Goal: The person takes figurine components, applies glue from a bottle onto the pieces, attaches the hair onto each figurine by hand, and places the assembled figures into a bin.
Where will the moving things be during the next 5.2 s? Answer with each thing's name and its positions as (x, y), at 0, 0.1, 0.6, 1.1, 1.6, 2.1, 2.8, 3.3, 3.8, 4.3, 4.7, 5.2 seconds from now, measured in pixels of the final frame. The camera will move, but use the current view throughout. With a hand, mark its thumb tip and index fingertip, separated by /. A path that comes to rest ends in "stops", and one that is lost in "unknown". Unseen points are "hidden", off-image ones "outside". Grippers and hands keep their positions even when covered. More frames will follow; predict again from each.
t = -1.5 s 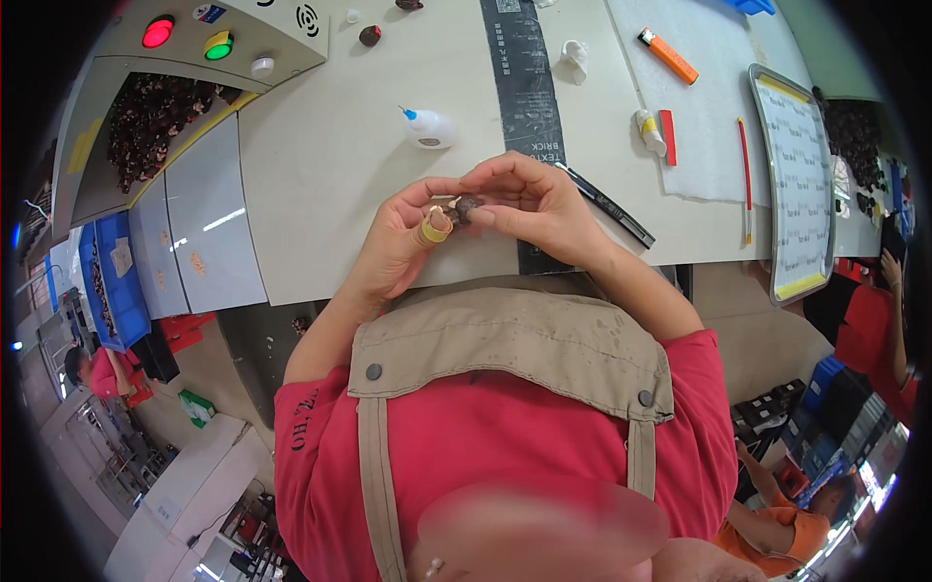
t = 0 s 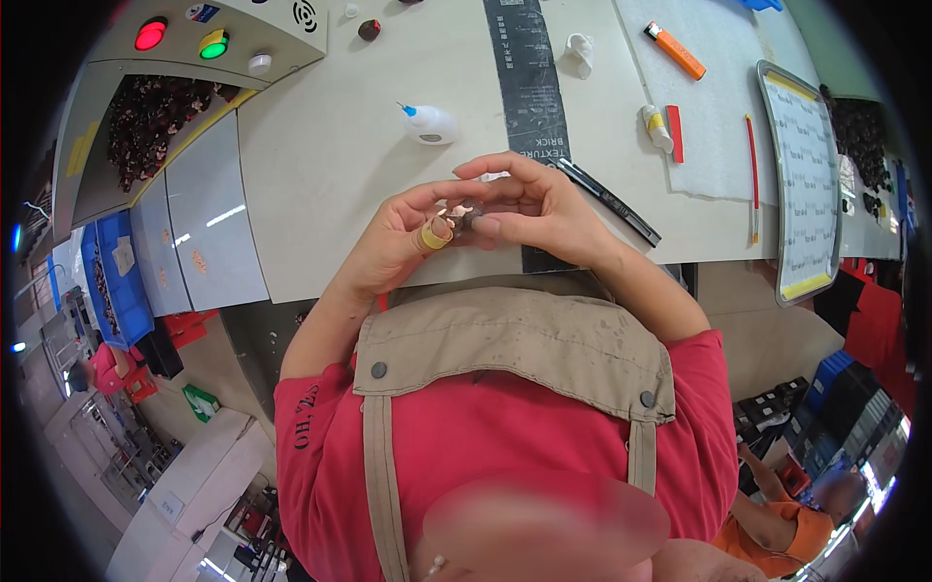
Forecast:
small brown-haired figurine with red bib: (462, 220) (463, 220) (464, 222) (466, 219) (463, 209) (455, 206) (452, 200) (459, 202) (473, 207) (470, 196) (470, 190) (454, 188)
left hand: (450, 223)/(485, 193) (454, 221)/(485, 192) (456, 228)/(486, 198) (459, 226)/(490, 200) (455, 218)/(479, 194) (439, 213)/(465, 182) (437, 205)/(463, 175) (447, 210)/(472, 182) (462, 212)/(487, 180) (448, 191)/(488, 172) (439, 183)/(486, 173) (430, 185)/(468, 166)
right hand: (484, 225)/(462, 176) (483, 225)/(463, 176) (486, 226)/(466, 175) (490, 227)/(469, 178) (489, 221)/(468, 181) (481, 219)/(465, 186) (477, 216)/(463, 185) (480, 221)/(462, 189) (492, 217)/(474, 177) (492, 212)/(474, 165) (491, 212)/(484, 169) (482, 212)/(480, 161)

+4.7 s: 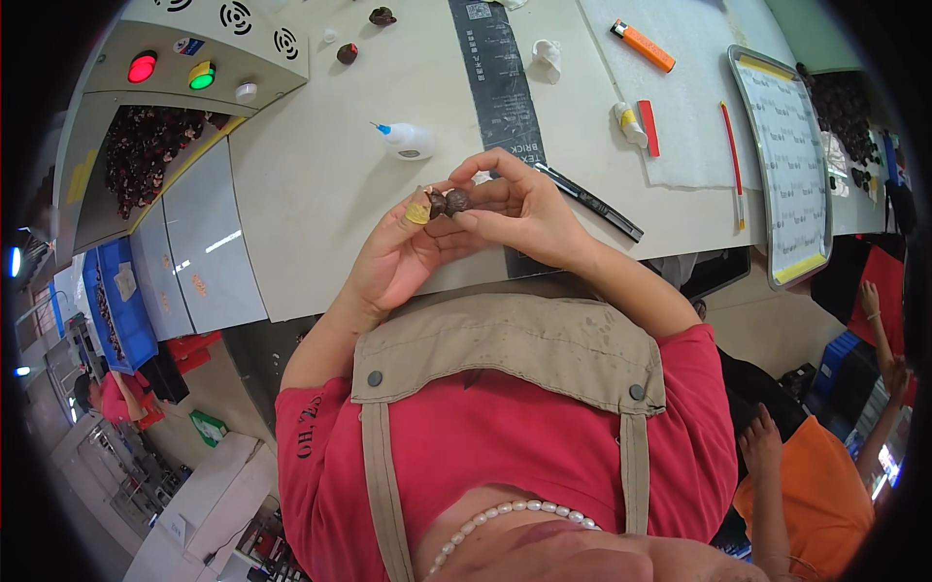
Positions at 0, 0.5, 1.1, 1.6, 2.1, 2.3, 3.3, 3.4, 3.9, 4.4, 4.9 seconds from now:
left hand: (417, 198)/(462, 184) (409, 200)/(446, 179) (407, 200)/(441, 182) (415, 206)/(449, 181) (418, 200)/(458, 180) (422, 205)/(461, 182) (438, 222)/(462, 195) (440, 220)/(463, 190) (452, 243)/(455, 183) (476, 236)/(458, 176) (464, 234)/(454, 180)
right hand: (468, 221)/(459, 180) (459, 222)/(455, 174) (457, 221)/(448, 176) (463, 219)/(456, 173) (468, 211)/(464, 185) (468, 209)/(465, 185) (471, 219)/(465, 184) (473, 217)/(466, 183) (469, 200)/(459, 168) stops

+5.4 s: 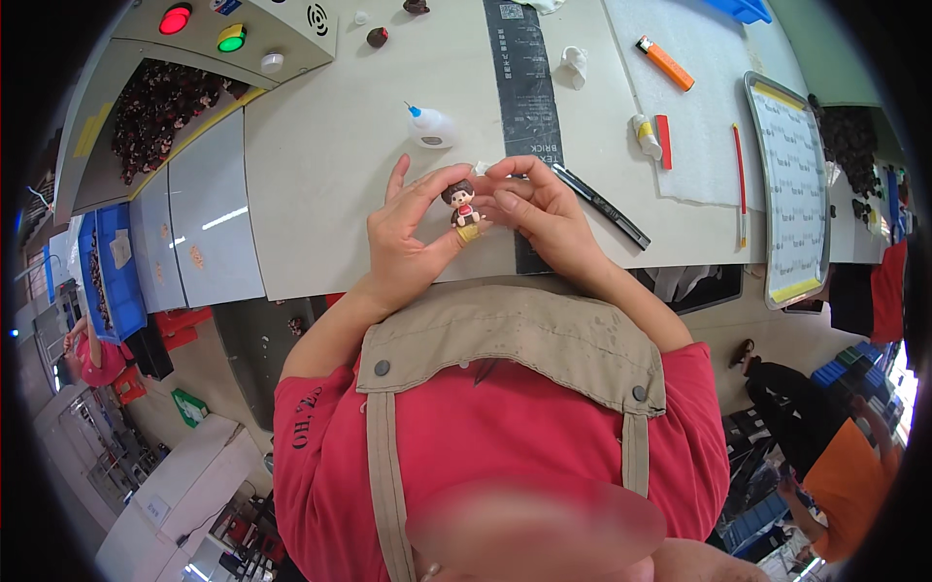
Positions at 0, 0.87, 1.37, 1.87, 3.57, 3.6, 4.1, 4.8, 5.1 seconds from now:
small brown-haired figurine with red bib: (462, 204) (282, 211) (305, 313) hidden hidden hidden hidden hidden hidden
left hand: (473, 225)/(467, 174) (299, 215)/(265, 199) (304, 307)/(297, 313) (178, 313)/(172, 309) unknown
right hand: (504, 190)/(492, 172) (512, 199)/(505, 181) (513, 198)/(507, 184) (541, 228)/(523, 200) (828, 464)/(855, 151) (831, 479)/(856, 149) unknown

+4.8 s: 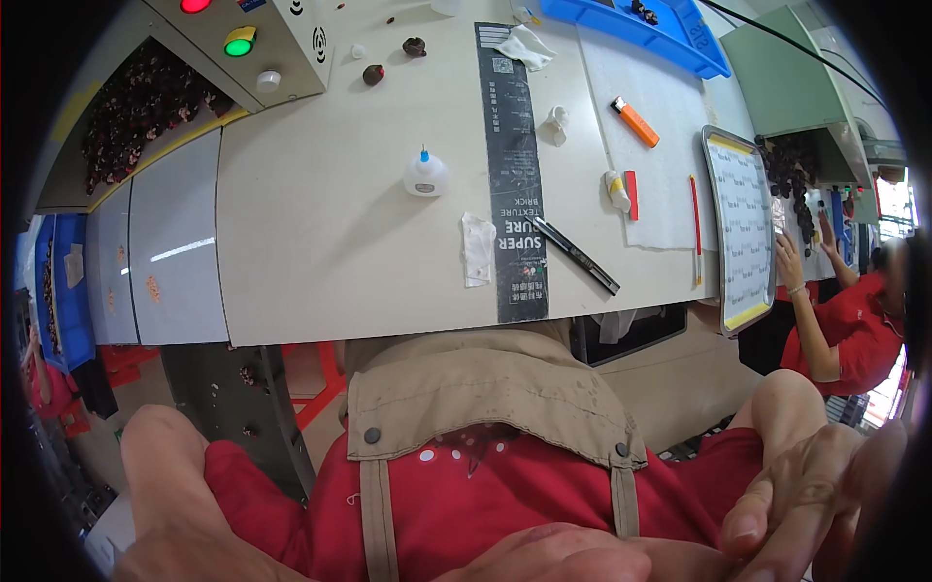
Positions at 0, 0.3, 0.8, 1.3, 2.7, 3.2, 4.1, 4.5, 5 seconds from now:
left hand: outside/(551, 440) outside/(517, 464) outside/(498, 463) outside/(449, 485) outside/(420, 463) (329, 353)/(373, 287) (336, 346)/(329, 324) (365, 382)/(356, 352) (225, 190)/(227, 167)
right hand: (821, 541)/(809, 486) (839, 540)/(800, 520) (625, 556)/(573, 415) (685, 549)/(644, 424) (640, 416)/(591, 347) (528, 333)/(513, 306) (480, 272)/(466, 259) (514, 326)/(490, 294) (534, 304)/(520, 280)

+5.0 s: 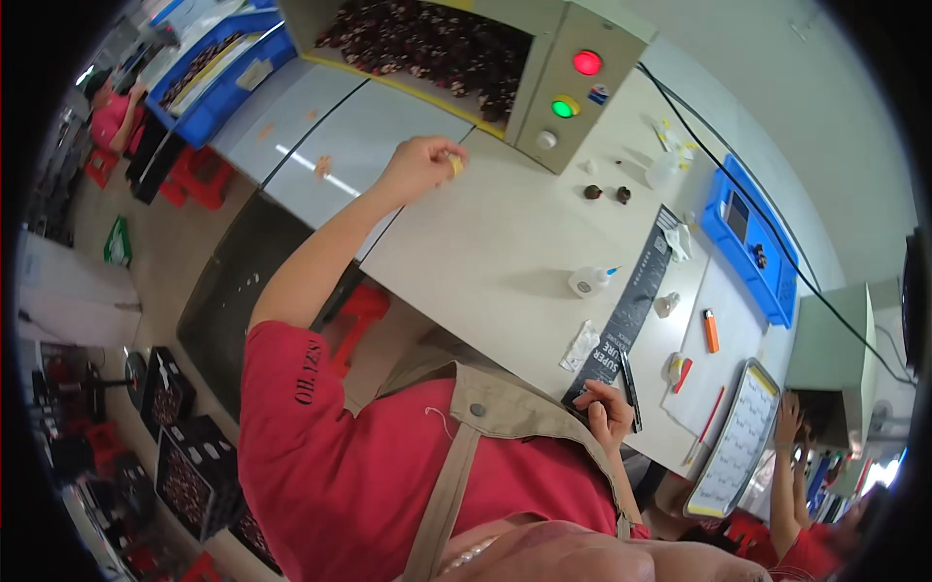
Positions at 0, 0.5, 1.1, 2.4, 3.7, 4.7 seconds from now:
small dark brown figurine: hidden (473, 123) (478, 146) (560, 324) stops
left hand: (453, 170)/(462, 156) (463, 135)/(470, 114) (486, 155)/(489, 135) (562, 306)/(569, 308) (552, 314)/(566, 300) (556, 333)/(565, 312)
right hand: (592, 403)/(590, 384) (579, 395)/(582, 382) (577, 389)/(579, 379) (556, 341)/(563, 324) (552, 345)/(567, 330) (557, 345)/(570, 323)

